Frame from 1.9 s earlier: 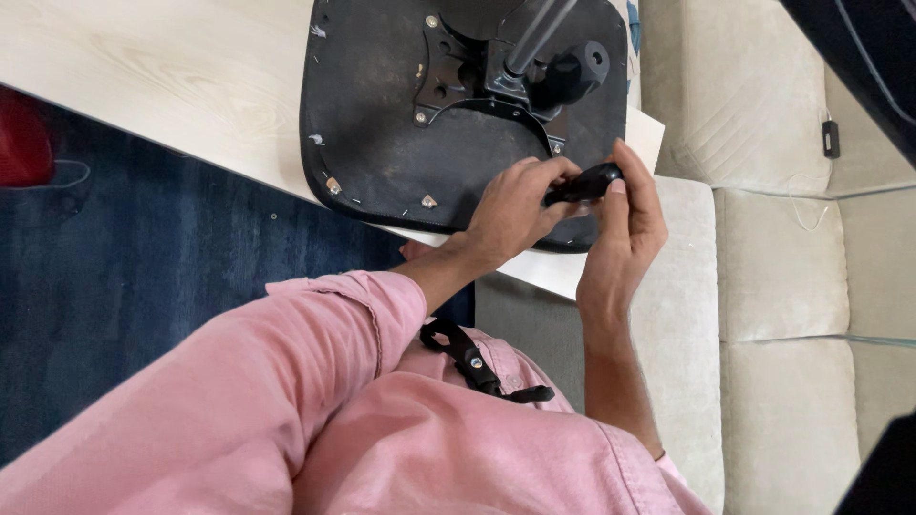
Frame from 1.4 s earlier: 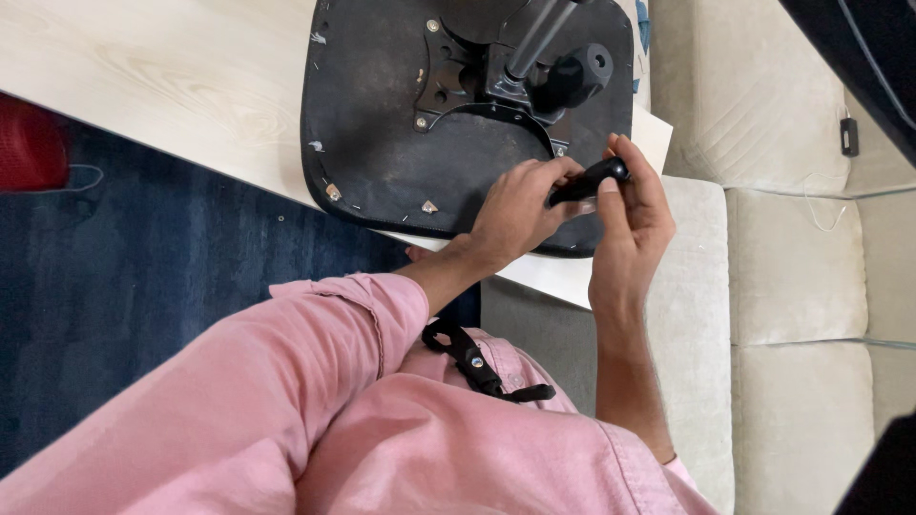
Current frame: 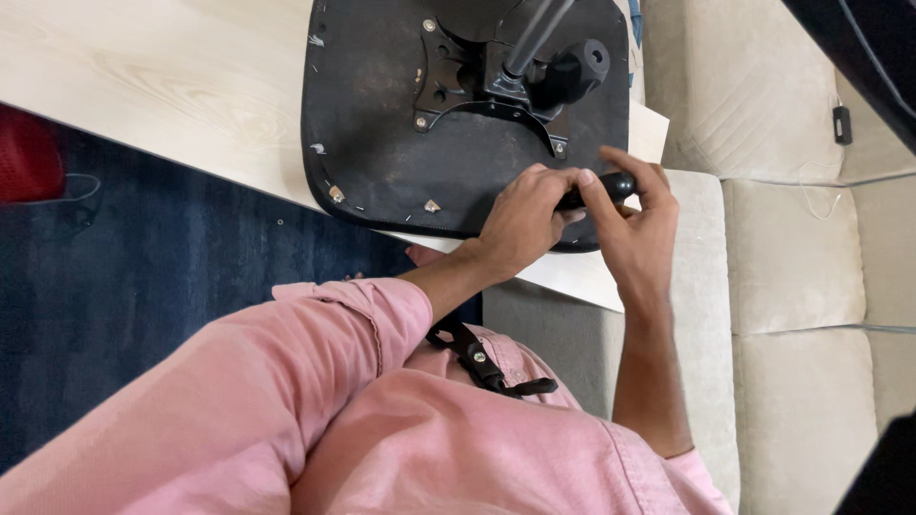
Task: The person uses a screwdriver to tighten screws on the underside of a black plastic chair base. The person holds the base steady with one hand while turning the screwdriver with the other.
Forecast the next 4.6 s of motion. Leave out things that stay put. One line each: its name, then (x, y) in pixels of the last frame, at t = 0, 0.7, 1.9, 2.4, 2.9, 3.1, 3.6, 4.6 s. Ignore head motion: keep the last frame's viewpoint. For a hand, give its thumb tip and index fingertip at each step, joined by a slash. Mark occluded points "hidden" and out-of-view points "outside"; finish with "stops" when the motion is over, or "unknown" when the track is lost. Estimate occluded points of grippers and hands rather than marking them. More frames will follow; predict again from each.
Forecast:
left hand: (578, 211)/(583, 184) (577, 218)/(579, 187) (586, 224)/(584, 165) (575, 226)/(574, 194) (575, 214)/(566, 189) (575, 212)/(577, 195) (523, 222)/(525, 211) (530, 221)/(524, 217)
right hand: (588, 176)/(600, 153) (574, 180)/(591, 159) (584, 177)/(604, 161) (591, 171)/(599, 160) (569, 170)/(577, 141) (577, 187)/(591, 143) (572, 155)/(604, 161) (591, 177)/(603, 157)

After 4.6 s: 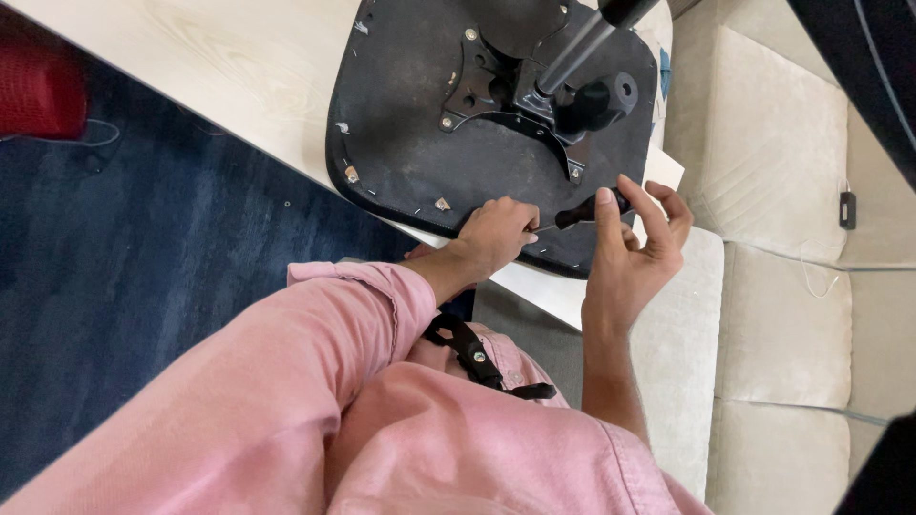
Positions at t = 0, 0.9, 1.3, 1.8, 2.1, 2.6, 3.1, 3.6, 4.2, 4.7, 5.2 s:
black-handled screwdriver: (578, 215) (581, 215) (577, 214) (587, 212) (587, 217) (589, 221) (591, 211) (597, 217) (587, 210) (584, 204) (591, 202)
right hand: (606, 199)/(620, 182) (607, 190)/(617, 169) (602, 186)/(612, 171) (625, 189)/(640, 159) (612, 194)/(632, 178) (618, 202)/(632, 177) (620, 211)/(638, 181) (639, 206)/(648, 172) (616, 191)/(627, 172) (611, 175)/(630, 155) (633, 189)/(655, 158)

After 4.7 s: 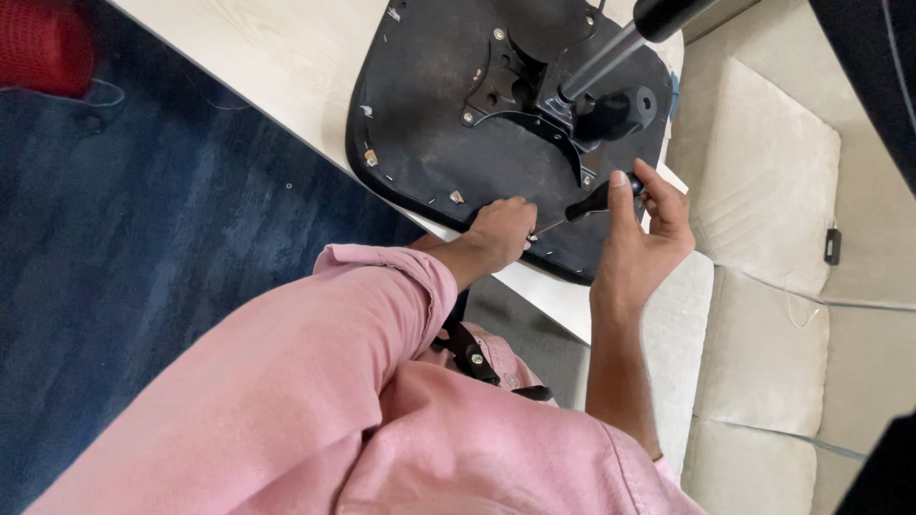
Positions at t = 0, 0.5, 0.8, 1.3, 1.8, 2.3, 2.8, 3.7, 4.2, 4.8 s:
right hand: (617, 178)/(636, 160) (637, 193)/(661, 164) (633, 179)/(647, 162) (639, 188)/(652, 161) (641, 183)/(650, 159) (632, 175)/(640, 159) (636, 172)/(650, 156) (632, 179)/(644, 160) (637, 178)/(654, 153) (645, 193)/(652, 170)

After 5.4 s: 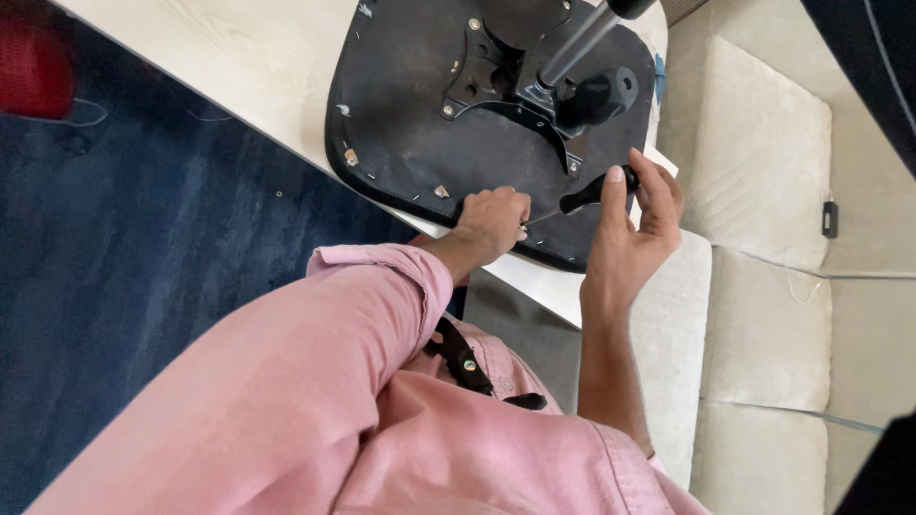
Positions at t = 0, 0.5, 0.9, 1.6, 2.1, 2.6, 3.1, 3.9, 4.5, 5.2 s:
black-handled screwdriver: (581, 199) (579, 197) (578, 198) (581, 190) (582, 191) (583, 192) (587, 191) (604, 206) (604, 203) (600, 198)
left hand: (527, 236)/(523, 220) (528, 236)/(527, 223) (529, 236)/(527, 224) (529, 240)/(526, 228) (531, 238)/(530, 224) (531, 239)/(529, 227) (599, 234)/(593, 170) (600, 220)/(609, 190) (600, 223)/(607, 182) (597, 216)/(592, 190)
right hand: (618, 177)/(634, 155) (611, 170)/(623, 149) (617, 164)/(626, 142) (620, 160)/(629, 132) (621, 162)/(625, 132) (619, 162)/(627, 134) (601, 175)/(625, 159) (618, 212)/(636, 166) (622, 191)/(631, 161) (609, 174)/(642, 158)

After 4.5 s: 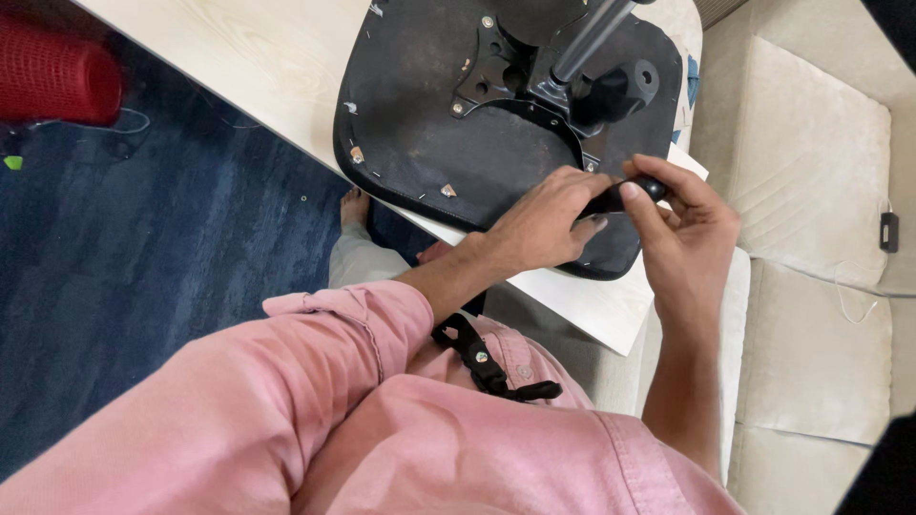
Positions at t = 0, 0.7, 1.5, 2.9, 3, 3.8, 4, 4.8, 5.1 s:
black-handled screwdriver: (610, 200) (607, 197) (604, 194) (595, 192) (595, 195) (603, 196) (603, 192) (594, 177) (590, 195)
left hand: (607, 222)/(616, 179) (605, 215)/(600, 189) (603, 215)/(611, 168) (610, 213)/(607, 180) (608, 210)/(607, 183) (609, 210)/(606, 176) (601, 207)/(609, 178) (611, 197)/(605, 167) (605, 211)/(598, 174)
right hand: (627, 186)/(638, 155) (616, 170)/(651, 153) (618, 177)/(638, 152) (604, 174)/(629, 154) (606, 180)/(630, 152) (616, 171)/(646, 159) (629, 195)/(635, 164) (605, 171)/(632, 142) (598, 173)/(615, 155)

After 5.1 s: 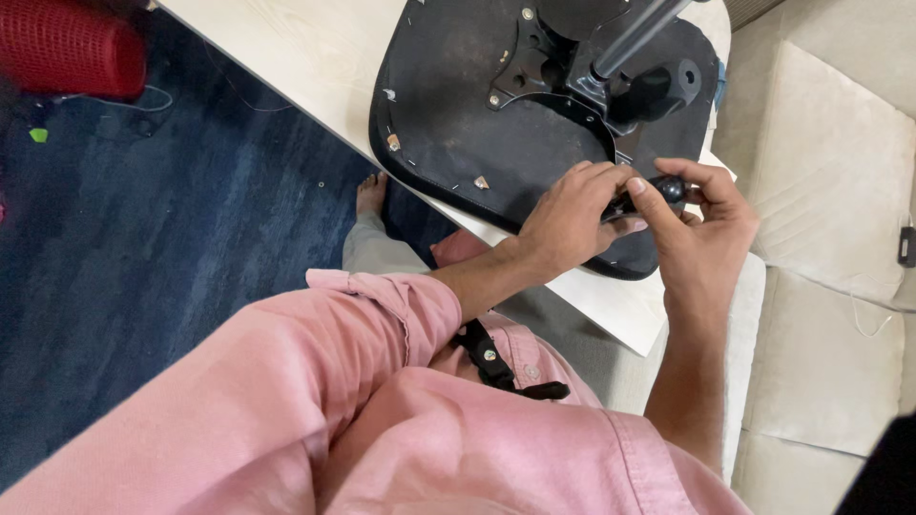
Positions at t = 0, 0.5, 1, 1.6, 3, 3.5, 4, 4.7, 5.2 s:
left hand: (638, 219)/(633, 182) (638, 223)/(634, 192) (629, 215)/(630, 188) (635, 217)/(639, 182) (556, 228)/(559, 226) (569, 229)/(561, 222) stops
right hand: (636, 182)/(654, 164) (638, 192)/(652, 160) (650, 192)/(671, 151) (666, 203)/(679, 158) (667, 193)/(685, 166) (678, 167)/(700, 178) (679, 159)/(702, 167) (659, 169)/(682, 148) (668, 185)/(685, 160)

